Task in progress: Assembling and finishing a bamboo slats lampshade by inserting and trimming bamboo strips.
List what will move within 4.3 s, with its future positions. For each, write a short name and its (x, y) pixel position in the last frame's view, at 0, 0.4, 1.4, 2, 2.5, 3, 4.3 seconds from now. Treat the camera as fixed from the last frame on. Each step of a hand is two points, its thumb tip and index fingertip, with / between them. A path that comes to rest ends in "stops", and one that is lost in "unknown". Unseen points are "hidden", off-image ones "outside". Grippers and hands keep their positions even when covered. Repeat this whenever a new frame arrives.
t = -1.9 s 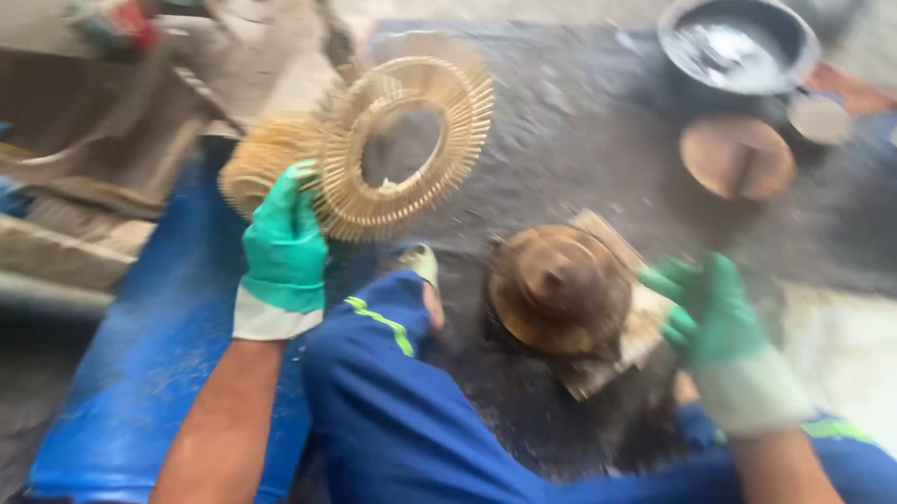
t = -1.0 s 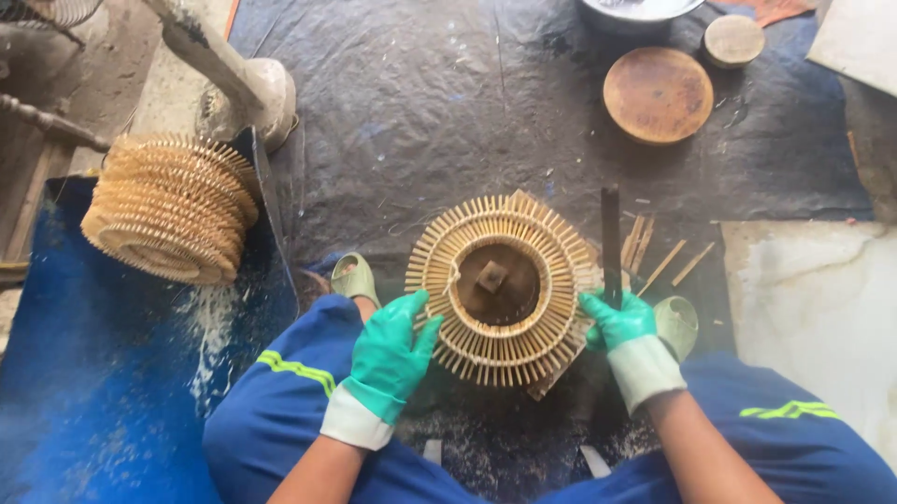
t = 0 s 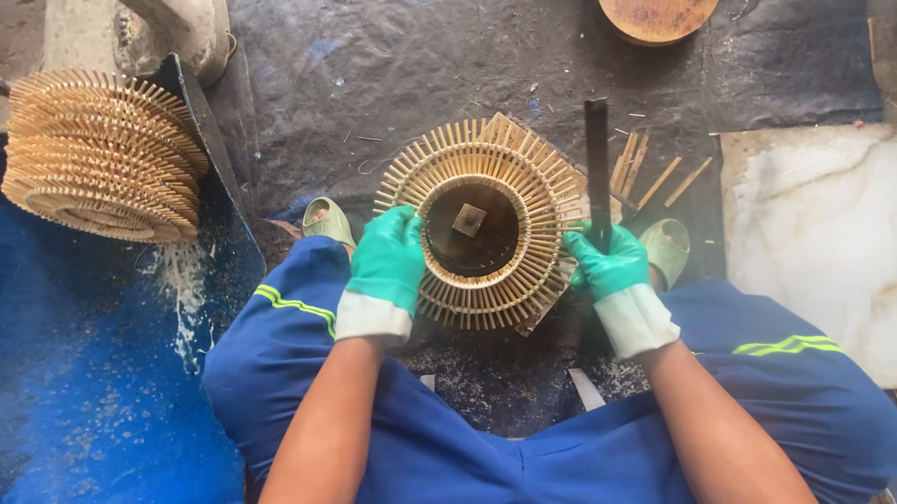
long flat dark metal bar: (598, 189) (600, 191) (579, 168) (580, 165) hidden hidden hidden
round wooden mold with square knob: (471, 227) (470, 228) (477, 217) (516, 217) (477, 221) (466, 221) (466, 223)
left hand: (424, 223)/(410, 210) (427, 218)/(416, 213) (432, 215)/(418, 206) (506, 265)/(502, 185) (430, 219)/(406, 189) (423, 220)/(417, 209) (438, 249)/(411, 219)
right hand: (571, 235)/(577, 231) (571, 238)/(577, 234) (552, 217)/(573, 210) (585, 200)/(601, 194) (585, 212)/(594, 205) (563, 209)/(584, 204) (452, 175)/(481, 170)

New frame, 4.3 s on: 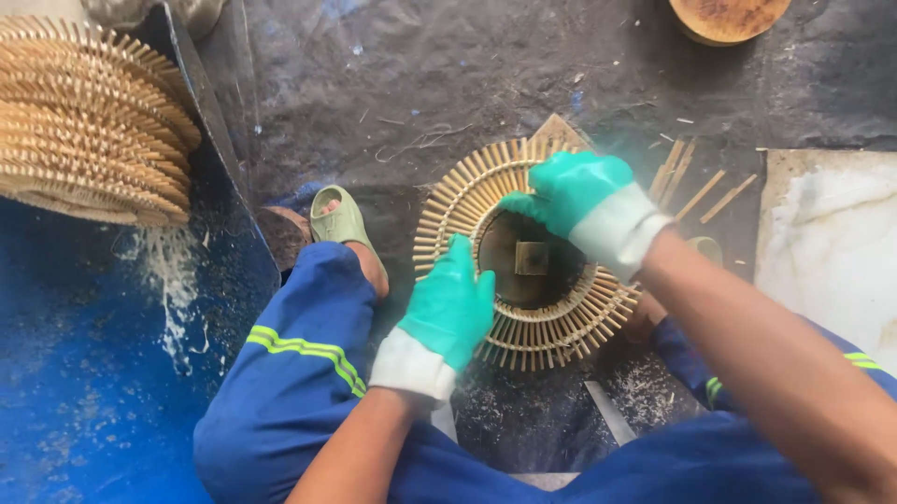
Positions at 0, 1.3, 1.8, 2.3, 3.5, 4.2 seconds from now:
round bamboo slat lampshade frame: (527, 255) (525, 250) (545, 253) (553, 249) (535, 248) (544, 244)
long flat dark metal bar: hidden hidden hidden (765, 418) (658, 414) (673, 432)
round wooden mold with square knob: (531, 259) (548, 249) (564, 249) (578, 245) (557, 242) (570, 244)
left hand: (484, 276)/(453, 238) (548, 280)/(516, 206) (557, 294)/(521, 204) (575, 279)/(546, 210) (548, 284)/(534, 201) (549, 282)/(548, 207)

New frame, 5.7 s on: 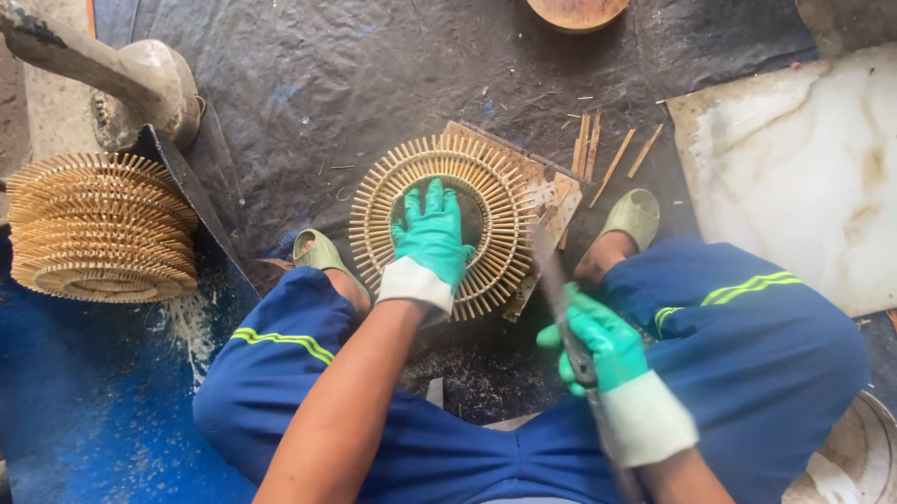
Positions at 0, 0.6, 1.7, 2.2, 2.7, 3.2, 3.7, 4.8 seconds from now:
long flat dark metal bar: (577, 357) (581, 338) (601, 339) (564, 360) (592, 363) (604, 363) (600, 357) (591, 351)
left hand: (471, 251)/(448, 189) (480, 253)/(430, 197) (483, 251)/(449, 188) (488, 241)/(448, 184) (486, 244)/(448, 187) (479, 258)/(461, 192) (474, 266)/(471, 199) (479, 258)/(436, 197)
right hand: (578, 315)/(568, 291) (585, 297)/(575, 268) (595, 300)/(581, 277) (565, 329)/(553, 303) (591, 322)/(580, 297) (596, 317)/(580, 295) (605, 320)/(592, 296) (595, 318)/(580, 298)

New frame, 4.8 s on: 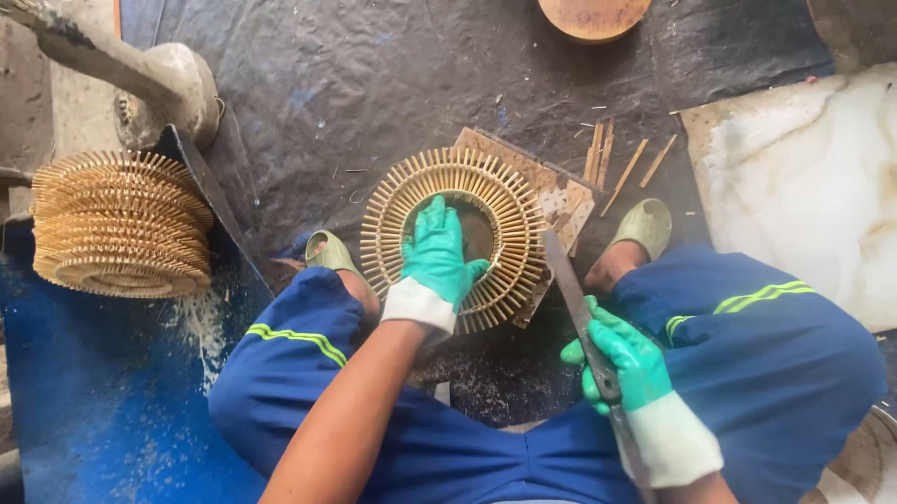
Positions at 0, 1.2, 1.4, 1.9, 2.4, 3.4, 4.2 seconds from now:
long flat dark metal bar: (596, 361) (600, 360) (598, 364) (575, 350) (598, 352) (599, 367) (590, 356)
left hand: (487, 264)/(446, 202) (470, 270)/(462, 208) (484, 264)/(450, 202) (479, 264)/(469, 210) (483, 258)/(458, 201) stops
right hand: (601, 328)/(586, 307) (603, 326)/(590, 302) (596, 326)/(579, 306) (572, 306)/(561, 286) (592, 307)/(576, 286) (602, 332)/(587, 311) (594, 314)/(591, 295)

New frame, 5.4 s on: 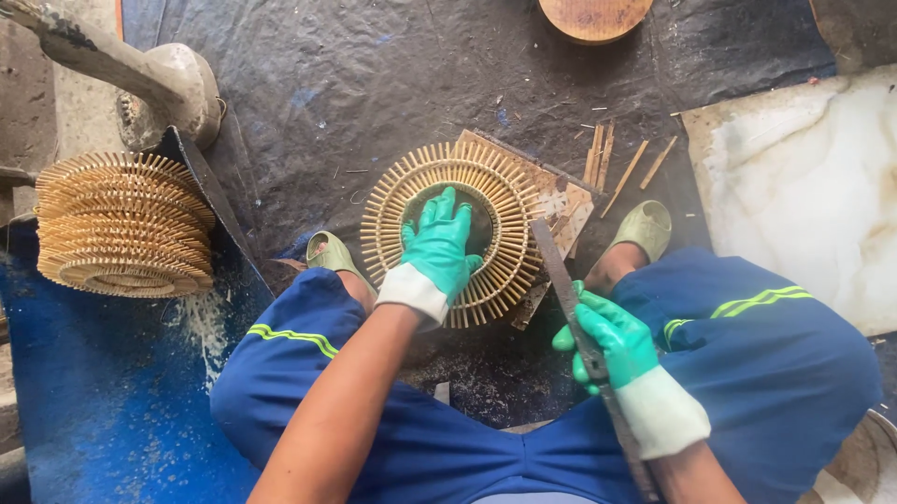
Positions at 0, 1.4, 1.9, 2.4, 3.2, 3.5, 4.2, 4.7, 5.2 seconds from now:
round bamboo slat lampshade frame: (454, 234) (463, 235) (452, 245) (448, 239) (443, 244) (437, 244) (444, 248) (446, 240) (427, 220)
round wooden mold with square knob: (476, 227) (451, 231) (441, 241) (436, 234) (429, 239) (423, 240) (433, 239) stops
left hand: (480, 262)/(463, 204) (398, 254)/(393, 233) (405, 232)/(398, 224) (404, 259)/(383, 226) (412, 276)/(401, 256) (369, 244)/(367, 226) (412, 266)/(393, 233) (424, 295)/(435, 251) (367, 267)/(361, 250)

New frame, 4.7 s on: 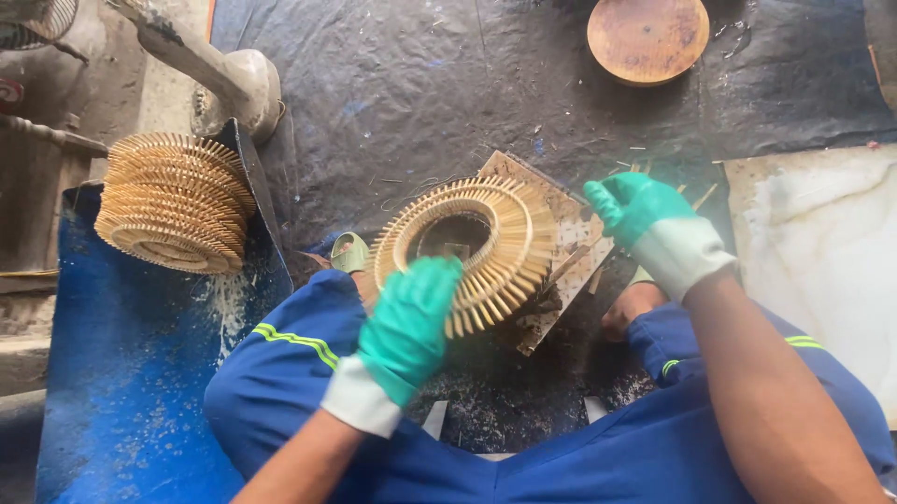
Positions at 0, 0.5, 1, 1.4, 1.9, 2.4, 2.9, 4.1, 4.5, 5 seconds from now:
round bamboo slat lampshade frame: (464, 255) (450, 232) (465, 257) (465, 252) (461, 253) (465, 259) (390, 225) (450, 258) (454, 272) (456, 267)
round wooden mold with square knob: (454, 245) (454, 245) (454, 245) (454, 245) (478, 246) (467, 259) (452, 234) (448, 259) (457, 274) (456, 267)
left hand: (436, 305)/(452, 263) (386, 269)/(384, 253) (406, 283)/(407, 272) (407, 282)/(408, 275) (494, 284)/(480, 204) (464, 278)/(451, 235) (399, 246)/(417, 224) (422, 243)/(393, 210) (464, 254)/(429, 202) (452, 251)/(414, 212)
right hand: (589, 192)/(599, 207) (544, 224)/(544, 220) (535, 237)/(545, 238) (530, 232)/(546, 235) (529, 232)/(553, 222) (582, 197)/(592, 188) (554, 198)/(552, 185) (517, 192)/(539, 215) (477, 214)/(503, 222) (467, 199)/(492, 200)

